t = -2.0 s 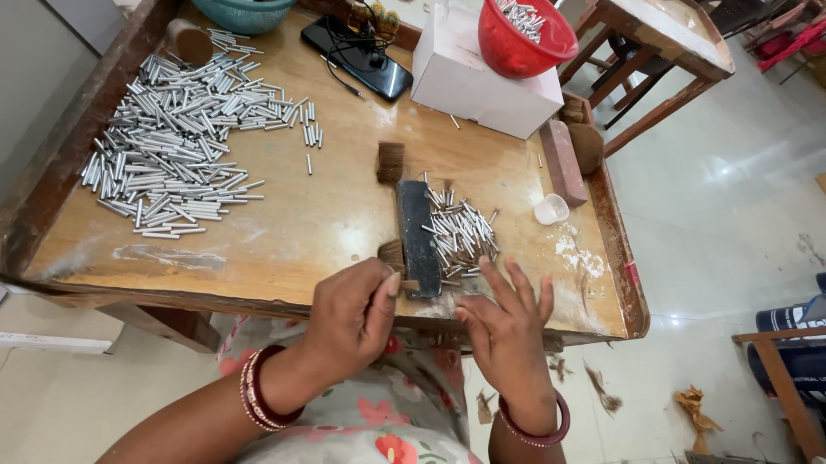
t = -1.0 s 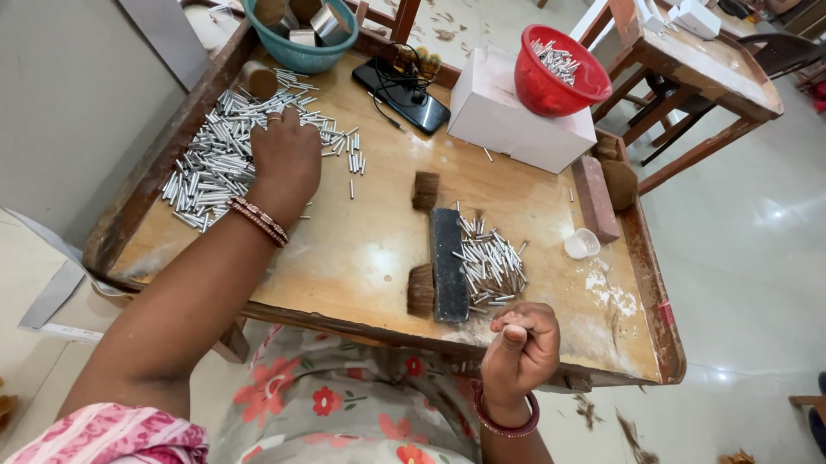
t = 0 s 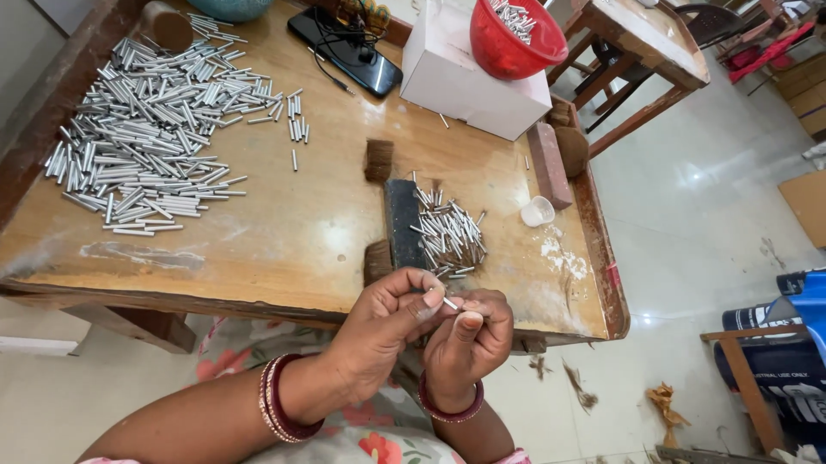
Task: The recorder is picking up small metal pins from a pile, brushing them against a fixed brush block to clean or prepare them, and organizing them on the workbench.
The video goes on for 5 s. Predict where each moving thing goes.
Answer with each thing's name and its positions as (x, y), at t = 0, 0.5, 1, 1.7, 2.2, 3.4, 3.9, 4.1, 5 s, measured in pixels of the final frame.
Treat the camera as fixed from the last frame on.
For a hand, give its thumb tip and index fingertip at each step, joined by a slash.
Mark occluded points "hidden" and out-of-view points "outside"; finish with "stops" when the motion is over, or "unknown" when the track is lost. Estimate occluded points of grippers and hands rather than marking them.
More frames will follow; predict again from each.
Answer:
small silver metal tube: (449, 303) (451, 318) (449, 319) (443, 325) (447, 261) hidden hidden hidden hidden
left hand: (434, 292)/(437, 294) (436, 311)/(441, 309) (432, 315)/(434, 317) (431, 322)/(434, 326) (397, 268)/(397, 244) (367, 298)/(365, 267) (379, 299)/(370, 270) (412, 300)/(401, 308) (414, 312)/(400, 320)
right hand: (471, 318)/(469, 309) (450, 319)/(467, 315) (446, 330)/(470, 317) (442, 327)/(456, 326) (454, 272)/(458, 267) (380, 286)/(383, 280) (422, 291)/(425, 284) (421, 305)/(428, 299) (413, 318)/(422, 305)

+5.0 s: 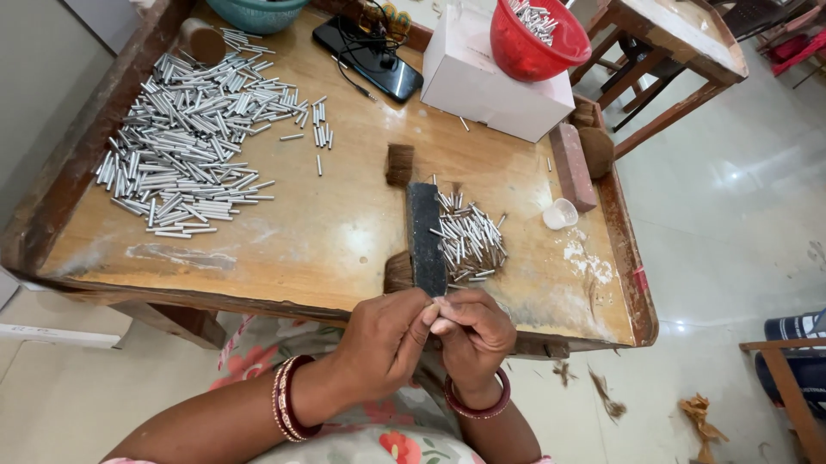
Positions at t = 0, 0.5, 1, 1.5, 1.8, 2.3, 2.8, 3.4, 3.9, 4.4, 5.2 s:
small silver metal tube: (292, 137) (359, 188) (447, 254) (459, 303) (463, 311) (472, 317) (472, 322) hidden hidden hidden hidden
tuft of brown bristles: (439, 303) (471, 309) (467, 311) (472, 312) (472, 321) hidden hidden hidden hidden hidden hidden
tuft of brown bristles: hidden hidden hidden hidden hidden hidden hidden hidden hidden (399, 291) (441, 305)
left hand: (435, 313)/(420, 320) (294, 141)/(298, 129) (435, 262)/(440, 251) (446, 290)/(450, 295) (446, 301)/(451, 302) (452, 313)/(457, 309) (450, 319)/(459, 314) (374, 258)/(384, 217) (374, 280)/(373, 240) (390, 301)/(387, 291) (437, 307)/(425, 319)
right hand: (433, 318)/(442, 306) (479, 307)/(481, 304) (475, 310)/(473, 305) (480, 317)/(480, 310) (475, 318)/(489, 318) (470, 324)/(490, 320) (475, 320)/(480, 320) (443, 287)/(452, 275) (404, 289)/(407, 285) (425, 287)/(427, 281) (442, 311)/(447, 309)

